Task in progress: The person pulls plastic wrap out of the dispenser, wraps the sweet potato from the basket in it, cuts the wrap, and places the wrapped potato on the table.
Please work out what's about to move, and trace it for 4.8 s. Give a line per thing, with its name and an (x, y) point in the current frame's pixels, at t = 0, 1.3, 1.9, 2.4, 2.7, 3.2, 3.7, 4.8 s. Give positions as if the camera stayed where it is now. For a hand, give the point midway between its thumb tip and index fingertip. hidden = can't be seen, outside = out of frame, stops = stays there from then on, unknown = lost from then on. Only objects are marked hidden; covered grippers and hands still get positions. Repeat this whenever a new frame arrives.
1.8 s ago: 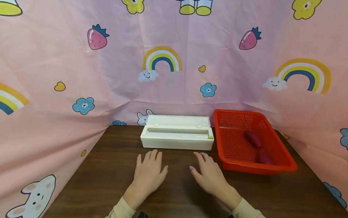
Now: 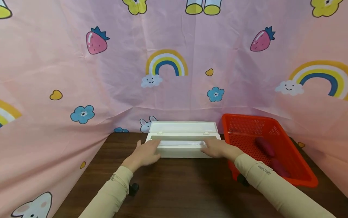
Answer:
right hand: (196, 147) (201, 143) (201, 139) (202, 134) stops

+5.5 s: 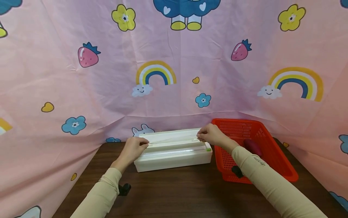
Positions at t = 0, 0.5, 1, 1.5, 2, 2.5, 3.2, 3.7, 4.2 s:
left hand: (143, 144) (143, 142) (142, 141) (141, 141) (140, 140) (139, 139) (138, 138) stops

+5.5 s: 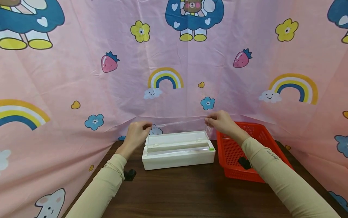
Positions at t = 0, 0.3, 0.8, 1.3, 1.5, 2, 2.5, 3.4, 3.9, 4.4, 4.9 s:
clear plastic wrap sheet: (178, 134) (178, 134) (178, 133) (178, 133) (178, 136) (178, 147) (178, 163) (178, 179) stops
left hand: (147, 126) (147, 124) (145, 122) (145, 123) (144, 127) (141, 145) (139, 170) (143, 196) (142, 198) (144, 199) (145, 204)
right hand: (199, 121) (200, 119) (200, 118) (200, 120) (201, 124) (204, 145) (203, 176) (204, 201) (201, 204) stops

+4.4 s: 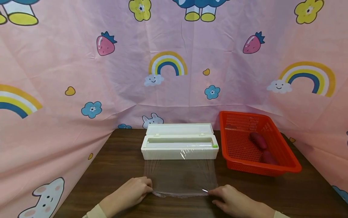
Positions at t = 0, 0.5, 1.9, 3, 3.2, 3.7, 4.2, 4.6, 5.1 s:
purple sweet potato: (268, 159) (268, 159) (268, 159) (268, 159) (268, 159) (268, 159) (266, 157) (263, 157) (261, 156)
left hand: (145, 192) (145, 196) (151, 201) stops
right hand: (204, 198) (204, 198) (205, 197) (242, 141) (252, 139) (255, 146) (254, 154) (252, 158) (250, 157)

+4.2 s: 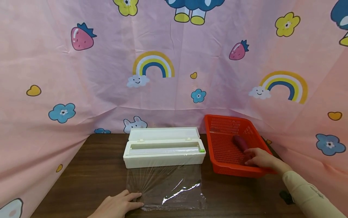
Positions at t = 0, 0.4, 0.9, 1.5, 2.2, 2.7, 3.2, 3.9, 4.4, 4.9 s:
purple sweet potato: (249, 160) (247, 160) (245, 159) (247, 155) (246, 146) (219, 153) (186, 170) (163, 186) (164, 188) (165, 189)
left hand: (137, 215) (138, 215) (136, 214) (135, 217) outside outside outside (129, 209) (129, 209) (134, 210)
right hand: (239, 158) (238, 161) (235, 160) (236, 156) (233, 148) (209, 160) (177, 181) (156, 196) (159, 197) (160, 199)

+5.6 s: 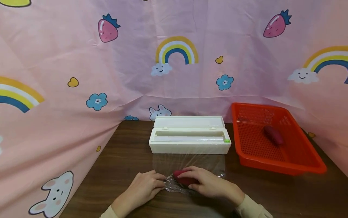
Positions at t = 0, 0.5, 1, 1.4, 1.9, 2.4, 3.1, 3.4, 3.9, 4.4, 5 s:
purple sweet potato: (186, 178) (186, 179) (189, 180) (190, 180) (189, 182) (191, 183) (192, 182) (191, 182) (189, 181) (185, 180) (190, 177)
clear plastic wrap sheet: (189, 167) (191, 166) (195, 165) (196, 165) (195, 165) (194, 168) (196, 169) (195, 169) (190, 167) (187, 164) (189, 162)
left hand: (160, 188) (163, 184) (176, 174) (178, 175) (181, 181) (181, 182) (181, 181) (181, 181) (181, 181) (180, 180) (180, 174)
right hand: (178, 181) (178, 178) (178, 175) (179, 174) (179, 175) (204, 190) (216, 196) (214, 193) (194, 186) (185, 178) (189, 179)

